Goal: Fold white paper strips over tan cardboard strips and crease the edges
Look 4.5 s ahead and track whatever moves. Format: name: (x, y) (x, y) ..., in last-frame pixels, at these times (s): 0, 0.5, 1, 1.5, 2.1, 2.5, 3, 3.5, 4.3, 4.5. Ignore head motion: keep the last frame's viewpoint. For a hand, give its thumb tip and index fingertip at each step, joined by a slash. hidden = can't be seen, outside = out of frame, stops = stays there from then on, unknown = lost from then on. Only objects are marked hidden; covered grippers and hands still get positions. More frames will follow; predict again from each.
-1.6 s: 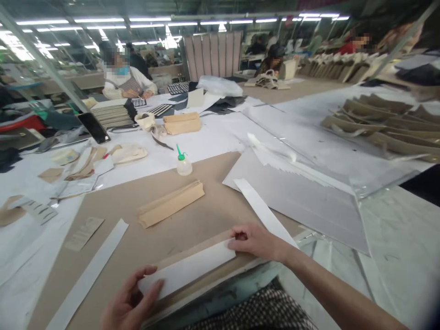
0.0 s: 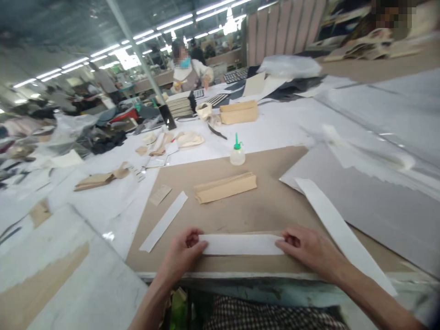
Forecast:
left hand: (207, 241)/(203, 237) (205, 244)/(203, 236) (205, 245)/(201, 237) (206, 243)/(202, 235) (206, 242)/(199, 245) (206, 242)/(199, 247) (205, 243)/(200, 246) (206, 243)/(201, 244) (215, 262)/(222, 249) (207, 262)/(220, 250)
right hand: (278, 239)/(286, 245) (276, 239)/(288, 246) (276, 240)/(287, 246) (276, 239)/(285, 245) (276, 239)/(286, 245) (276, 239)/(287, 245) (277, 239)/(288, 246) (278, 239)/(283, 242) (289, 245)/(271, 244) (307, 239)/(294, 243)

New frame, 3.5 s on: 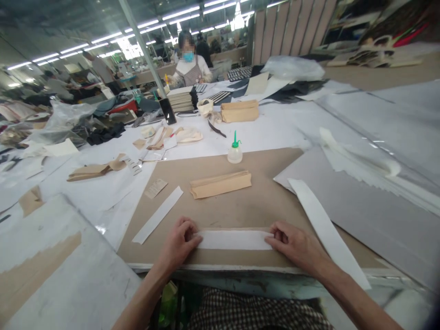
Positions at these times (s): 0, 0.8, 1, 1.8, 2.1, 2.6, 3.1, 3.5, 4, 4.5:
left hand: (199, 236)/(194, 238) (206, 255)/(214, 243) (199, 254)/(212, 244) (225, 266)/(231, 246) (231, 265)/(232, 246) (267, 253)/(272, 249) (264, 255)/(272, 245) (265, 255)/(272, 244) (267, 260)/(272, 247) (271, 265)/(274, 252)
right hand: (268, 236)/(273, 239) (279, 242)/(261, 241) (296, 237)/(283, 240) (259, 278)/(266, 234) (288, 264)/(290, 239) (283, 257)/(276, 238) (292, 254)/(276, 243) (291, 253)/(272, 239) stops

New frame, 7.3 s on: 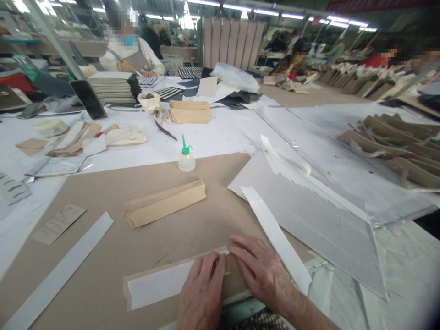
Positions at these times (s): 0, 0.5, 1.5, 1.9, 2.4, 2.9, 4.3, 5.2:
left hand: (217, 273)/(226, 254) (215, 273)/(225, 255) (216, 274)/(225, 255) (216, 274)/(224, 256) (216, 271)/(225, 261) (217, 271)/(225, 263) (214, 270)/(219, 266) (130, 285)/(125, 256)
right hand: (244, 256)/(228, 250) (243, 256)/(228, 249) (243, 255)/(227, 250) (242, 255)/(226, 250) (242, 256)/(230, 247) (242, 265)/(230, 259) (230, 275)/(216, 266) (162, 300)/(142, 296)

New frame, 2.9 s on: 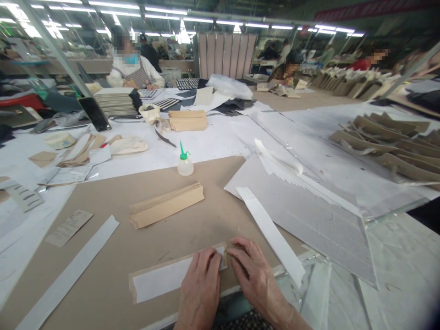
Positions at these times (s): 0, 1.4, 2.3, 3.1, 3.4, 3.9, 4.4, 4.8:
white paper strip: (182, 273) (177, 276) (185, 269) (184, 268) (184, 268) (185, 267) stops
tan cardboard strip: (182, 271) (177, 274) (185, 265) (184, 265) (184, 264) (185, 264) stops
left hand: (214, 265)/(222, 257) (212, 263)/(216, 259) (135, 279)/(130, 253) (130, 296)/(128, 302) (125, 307)/(135, 298) (123, 313)/(136, 294) (120, 319)/(141, 290) (121, 325)/(141, 298)
right hand: (238, 258)/(226, 253) (226, 266)/(213, 259) (165, 293)/(146, 289) (159, 296)/(136, 295) (161, 298)/(135, 298) (163, 299)/(136, 302) (162, 301)/(133, 300) (161, 303)/(139, 298)

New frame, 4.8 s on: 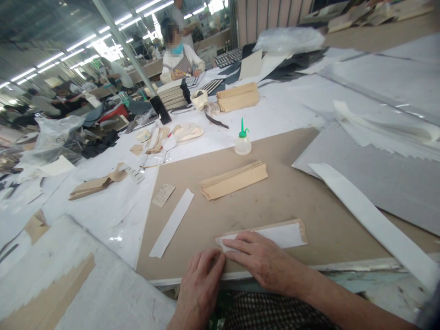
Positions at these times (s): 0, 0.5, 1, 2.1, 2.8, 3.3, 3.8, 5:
left hand: (214, 271)/(225, 256) (212, 258)/(221, 252) (211, 257)/(220, 246) (214, 243)/(216, 238) (212, 246)/(216, 245) (217, 252)/(223, 245) (217, 247)/(223, 242) (228, 263)/(224, 239)
right hand: (244, 264)/(225, 255) (245, 262)/(222, 251) (243, 262)/(223, 251) (233, 260)/(221, 244) (232, 260)/(220, 244) (232, 259)/(220, 243) (233, 259)/(221, 244) (238, 257)/(237, 250)

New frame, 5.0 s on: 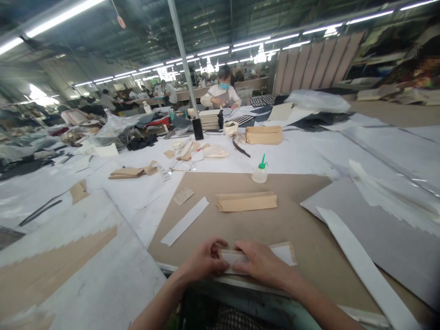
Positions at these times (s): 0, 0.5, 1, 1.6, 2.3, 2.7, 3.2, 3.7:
white paper strip: (256, 259) (255, 265) (255, 265) (251, 266) (255, 270) (266, 272) (259, 270) (263, 270)
tan cardboard strip: (256, 258) (254, 263) (255, 263) (250, 263) (255, 266) (266, 268) (259, 266) (263, 266)
left hand: (228, 266)/(227, 247) (217, 251)/(217, 254) (215, 249)/(219, 254) (219, 257)/(220, 258) (225, 267)/(241, 252) (248, 261)/(252, 256) (244, 263)/(245, 251) (248, 262)/(251, 259)
right hand: (237, 264)/(237, 258) (234, 256)/(229, 255) (231, 253)/(225, 254) (242, 259)/(234, 257) (269, 263)/(264, 261) (275, 266)/(275, 264) (255, 256)/(256, 259) (271, 266)/(270, 262)

